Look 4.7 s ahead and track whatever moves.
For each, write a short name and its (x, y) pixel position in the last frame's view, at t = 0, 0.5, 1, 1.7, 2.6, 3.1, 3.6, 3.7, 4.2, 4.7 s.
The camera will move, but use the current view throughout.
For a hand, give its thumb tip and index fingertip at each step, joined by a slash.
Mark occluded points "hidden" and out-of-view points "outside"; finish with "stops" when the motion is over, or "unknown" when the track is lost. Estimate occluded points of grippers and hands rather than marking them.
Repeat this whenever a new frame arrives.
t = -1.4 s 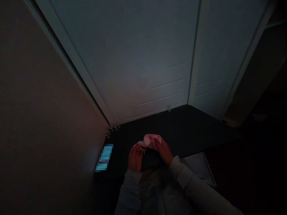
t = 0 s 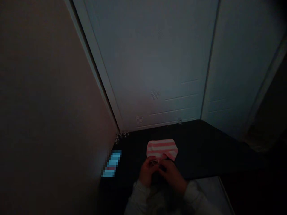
small clear stemmed glass: (155, 162) (196, 149) (190, 129) (190, 123) (184, 120) stops
small clear stemmed glass: hidden hidden hidden hidden hidden hidden hidden hidden (123, 134) (139, 135)
left hand: (157, 166)/(155, 159) (153, 160)/(153, 157) (153, 160)/(153, 157) (152, 157)/(151, 156) unknown
right hand: (157, 169)/(157, 168) (195, 153)/(195, 153) (194, 136)/(194, 133) (185, 132)/(188, 128) (182, 125)/(183, 122) (184, 128)/(185, 127) (184, 128)/(184, 127) (184, 128)/(184, 127) (185, 128)/(185, 127) (186, 133)/(185, 132)

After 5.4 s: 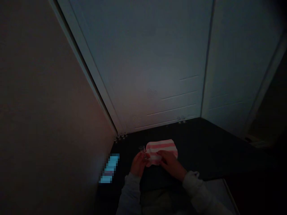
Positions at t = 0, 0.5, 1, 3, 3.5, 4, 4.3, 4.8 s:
pink and white striped cloth: (161, 150) (160, 153) (162, 158) (160, 160) (161, 159) (160, 162) stops
small clear stemmed glass: (143, 150) (149, 156) (156, 158) stops
left hand: (144, 154)/(146, 153) (151, 161)/(151, 159) (158, 164)/(159, 162) (152, 164)/(152, 157) (153, 164)/(153, 162) (155, 167)/(153, 158) (156, 167)/(154, 158) (157, 166)/(154, 159)
right hand: (161, 162)/(157, 156) (167, 153)/(164, 152) (163, 161)/(160, 166) (158, 167)/(155, 162) (158, 166)/(156, 161) (158, 167)/(155, 162) (158, 166)/(155, 159) (161, 164)/(159, 160)

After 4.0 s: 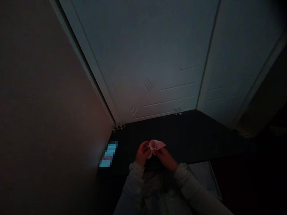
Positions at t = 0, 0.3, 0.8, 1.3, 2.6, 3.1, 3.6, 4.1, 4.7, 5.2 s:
pink and white striped cloth: (156, 147) (155, 147) (154, 147) (155, 147) (155, 152) stops
left hand: (151, 150)/(149, 143) (152, 150)/(151, 143) (152, 150)/(151, 144) (154, 152)/(149, 139) (156, 154)/(154, 146) (154, 151)/(153, 145) (152, 150)/(152, 148) (154, 152)/(153, 145) (155, 153)/(154, 147) (154, 152)/(154, 148)
right hand: (154, 150)/(151, 146) (154, 149)/(151, 143) (157, 148)/(155, 144) (157, 147)/(157, 143) (158, 146)/(157, 148) (160, 147)/(157, 146) (156, 149)/(155, 145) (156, 149)/(155, 143) (157, 148)/(154, 145) (158, 147)/(156, 146)

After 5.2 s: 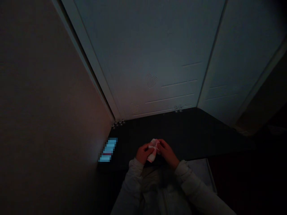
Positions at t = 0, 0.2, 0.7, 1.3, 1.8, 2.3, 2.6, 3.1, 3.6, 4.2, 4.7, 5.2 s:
pink and white striped cloth: (153, 149) (153, 149) (152, 149) (153, 150) (152, 154) (151, 153) stops
left hand: (153, 149)/(154, 144) (152, 147)/(153, 144) (151, 146)/(150, 144) (152, 147)/(152, 145) (152, 147)/(152, 143) (150, 146)/(150, 143) (149, 145)/(149, 143) stops
right hand: (157, 144)/(155, 142) (157, 144)/(155, 141) (156, 145)/(155, 141) (156, 147)/(156, 142) (155, 151)/(156, 148) (154, 152)/(155, 151) (152, 153)/(154, 152) (153, 152)/(153, 152) (152, 154)/(153, 151) (152, 153)/(152, 152) stops

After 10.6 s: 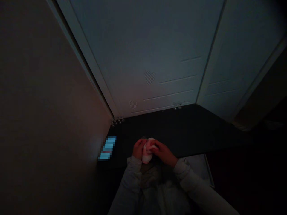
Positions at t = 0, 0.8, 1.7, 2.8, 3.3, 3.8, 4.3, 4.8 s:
pink and white striped cloth: (148, 150) (159, 136) (155, 141) (158, 132) (165, 121) (160, 134) stops
small clear stemmed glass: (144, 139) (146, 141) (148, 143) stops
left hand: (146, 140)/(147, 141) (147, 141)/(147, 140) (152, 146)/(151, 142) stops
right hand: (152, 149)/(150, 146) (166, 135)/(165, 133) (158, 141)/(157, 140) (161, 126)/(161, 122) (172, 109)/(171, 105) (153, 142)/(152, 142) (157, 139)/(156, 142) (158, 143)/(155, 144)

